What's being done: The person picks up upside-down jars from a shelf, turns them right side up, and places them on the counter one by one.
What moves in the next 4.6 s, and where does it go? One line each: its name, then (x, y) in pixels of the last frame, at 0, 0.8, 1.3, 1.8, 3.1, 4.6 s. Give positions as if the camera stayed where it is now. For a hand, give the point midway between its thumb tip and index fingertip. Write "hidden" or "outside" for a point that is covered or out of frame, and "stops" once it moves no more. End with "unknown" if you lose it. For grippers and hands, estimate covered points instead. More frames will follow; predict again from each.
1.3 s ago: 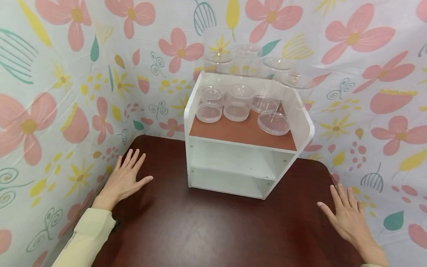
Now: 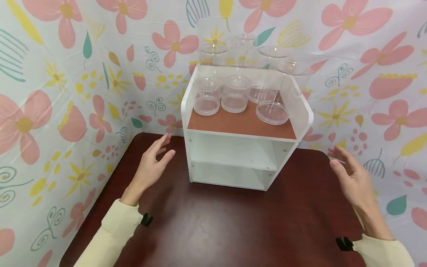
tall clear plastic jar: (282, 92) (282, 92) (282, 92) (282, 92) (282, 92) (292, 94)
left hand: (178, 142) (193, 127) (195, 123) stops
right hand: (340, 154) (342, 128) (336, 108) (328, 93) (294, 81) (314, 76)

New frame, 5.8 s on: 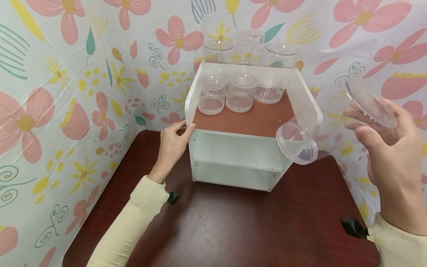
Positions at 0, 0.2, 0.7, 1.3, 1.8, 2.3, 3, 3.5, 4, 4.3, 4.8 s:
tall clear plastic jar: (332, 125) (333, 133) (327, 155) (319, 162) (305, 171) (294, 176) (281, 183) (274, 185) (269, 185) (266, 187) (262, 188)
right hand: (368, 113) (369, 122) (361, 144) (353, 156) (338, 164) (324, 169) (309, 174) (301, 177) (295, 178) (292, 180) (290, 183)

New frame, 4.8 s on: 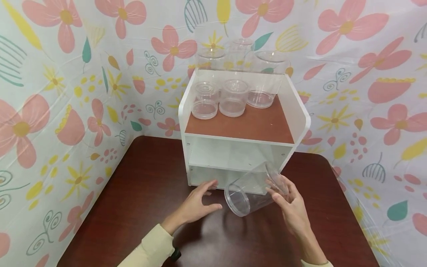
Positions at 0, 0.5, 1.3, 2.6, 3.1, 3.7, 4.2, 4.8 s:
tall clear plastic jar: (256, 190) (252, 193) (246, 194) (225, 189) (214, 186) (213, 184) (218, 185) (220, 187)
left hand: (226, 193) (233, 198) (234, 200) (212, 189) (204, 182) (209, 175) (217, 173) (225, 176)
right hand: (281, 184) (278, 187) (271, 188) (294, 157) stops

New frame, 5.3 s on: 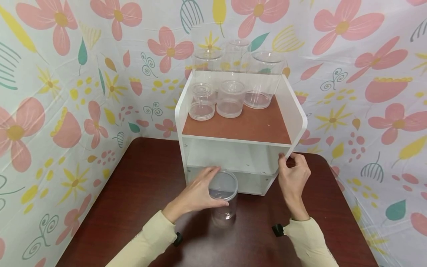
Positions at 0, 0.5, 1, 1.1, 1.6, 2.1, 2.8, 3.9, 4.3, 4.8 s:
left hand: (231, 185) (235, 188) (235, 190) (235, 191) (238, 193) (239, 193) (229, 169) (209, 87) (209, 84) (210, 89)

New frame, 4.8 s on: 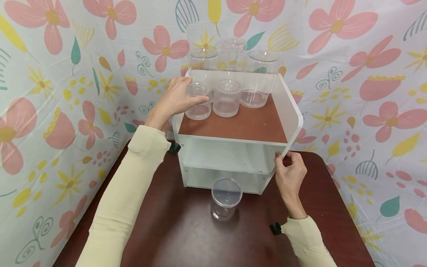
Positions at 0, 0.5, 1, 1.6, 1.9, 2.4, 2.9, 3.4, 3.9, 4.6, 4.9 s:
short clear plastic jar: (198, 102) (198, 102) (199, 100) (199, 104) (196, 110) (191, 124) (193, 147) (202, 167) (206, 174) (215, 175) (218, 176)
left hand: (206, 88) (206, 90) (207, 87) (204, 90) (200, 98) (194, 116) (194, 141) (204, 160) (208, 166) (216, 167) (219, 168)
right hand: (288, 154) (288, 154) (288, 153) (288, 153) (287, 154) (287, 153) (288, 153) (287, 153) (287, 153) (286, 154) (287, 163)

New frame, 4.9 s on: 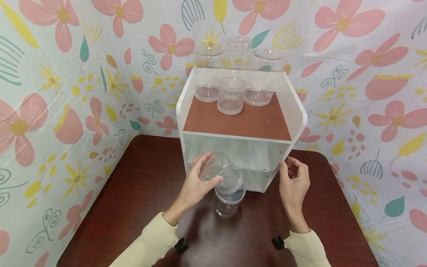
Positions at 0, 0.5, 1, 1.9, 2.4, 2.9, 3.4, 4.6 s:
short clear plastic jar: (222, 174) (225, 174) (230, 176) (234, 179) (240, 180) (250, 180) (261, 179) (278, 181)
left hand: (223, 165) (227, 165) (230, 166) (233, 169) (226, 168) (205, 159) (190, 151) (195, 138)
right hand: (291, 161) (273, 171) (256, 179) (248, 183) (253, 183) (264, 181) (276, 179) (292, 178)

